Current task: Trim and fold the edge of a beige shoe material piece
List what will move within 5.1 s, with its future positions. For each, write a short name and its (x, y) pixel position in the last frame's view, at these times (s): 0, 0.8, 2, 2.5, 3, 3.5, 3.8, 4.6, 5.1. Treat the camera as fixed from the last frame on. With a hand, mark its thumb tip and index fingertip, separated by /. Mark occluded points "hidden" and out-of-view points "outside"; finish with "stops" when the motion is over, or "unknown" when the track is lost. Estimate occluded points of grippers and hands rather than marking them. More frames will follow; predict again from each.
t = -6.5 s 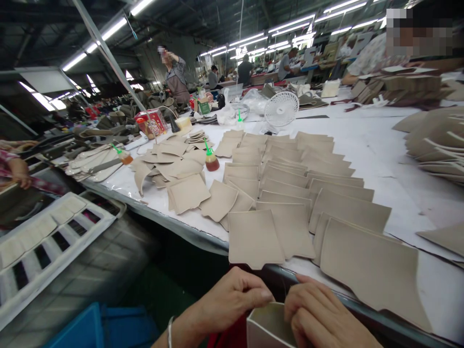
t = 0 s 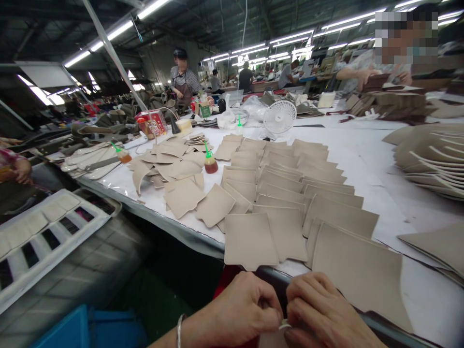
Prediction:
beige shoe material piece: (274, 338) (272, 339) outside outside outside outside outside outside (288, 346)
left hand: (271, 323)/(286, 331) (272, 308)/(277, 327) (276, 334)/(281, 345) (276, 331)/(273, 344) (291, 333)/(295, 342) (277, 316)/(278, 337) (270, 312)/(269, 331) (261, 310)/(258, 325) (301, 347)/outside
right hand: (288, 323)/(292, 327) (290, 333)/(289, 346) (301, 329)/(298, 329) (299, 332)/outside (308, 329)/outside (303, 311)/(318, 341) (307, 322)/(316, 347) (311, 330)/(303, 344) (315, 321)/(313, 346)

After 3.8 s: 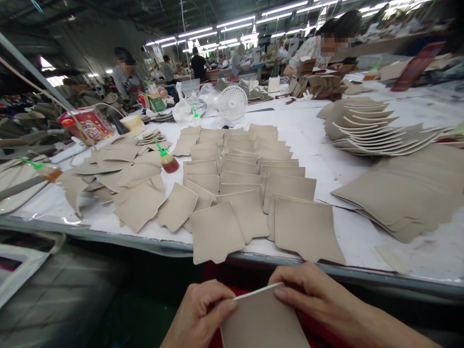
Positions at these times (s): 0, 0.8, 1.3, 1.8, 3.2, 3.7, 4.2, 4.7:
left hand: (238, 296)/(240, 313) (231, 296)/(232, 310) (266, 316)/(273, 317) (264, 322)/(273, 320) (254, 303)/(263, 319) (258, 309)/(263, 319) (267, 309)/(269, 308) (255, 304)/(263, 318)
right hand: (269, 292)/(278, 310) (272, 298)/(269, 311) (273, 290)/(277, 309) (271, 289)/(280, 311) (262, 285)/(277, 307) (263, 284)/(274, 305) stops

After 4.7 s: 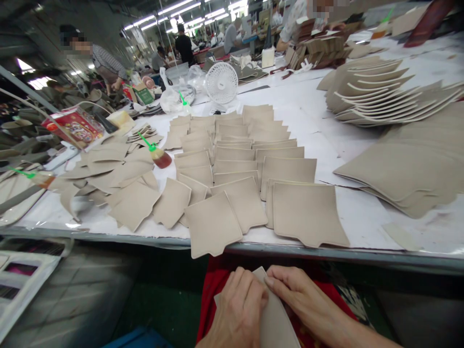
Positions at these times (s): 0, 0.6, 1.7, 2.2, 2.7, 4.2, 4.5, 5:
beige shoe material piece: (257, 311) (259, 311) (258, 311) (259, 313) (258, 312) (255, 311) (245, 295) (245, 290)
left hand: (255, 294)/(264, 306) (258, 299)/(258, 313) (260, 297)/(261, 311) (248, 302)/(245, 308) (259, 296)/(266, 306) (260, 304)/(266, 316) (262, 311)/(268, 325) (249, 310)/(252, 320)
right hand: (261, 275)/(274, 294) (260, 274)/(276, 293) (260, 275)/(276, 295) (259, 273)/(271, 294) (261, 274)/(275, 292) (258, 285)/(267, 298) (263, 303)/(260, 301) (255, 290)/(257, 286)

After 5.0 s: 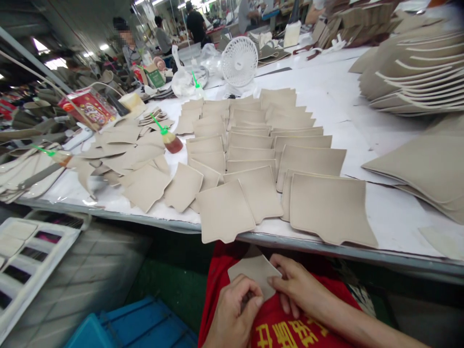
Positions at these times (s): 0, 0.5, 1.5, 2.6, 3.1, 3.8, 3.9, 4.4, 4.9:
beige shoe material piece: (254, 278) (246, 286) stops
left hand: (258, 298)/(261, 308) (249, 291)/(257, 301) (252, 301)/(263, 303) (249, 297)/(259, 305) (245, 285)/(252, 297) (255, 293)/(262, 306) (254, 297)/(262, 307) (250, 290)/(259, 303) (257, 288)/(264, 299)

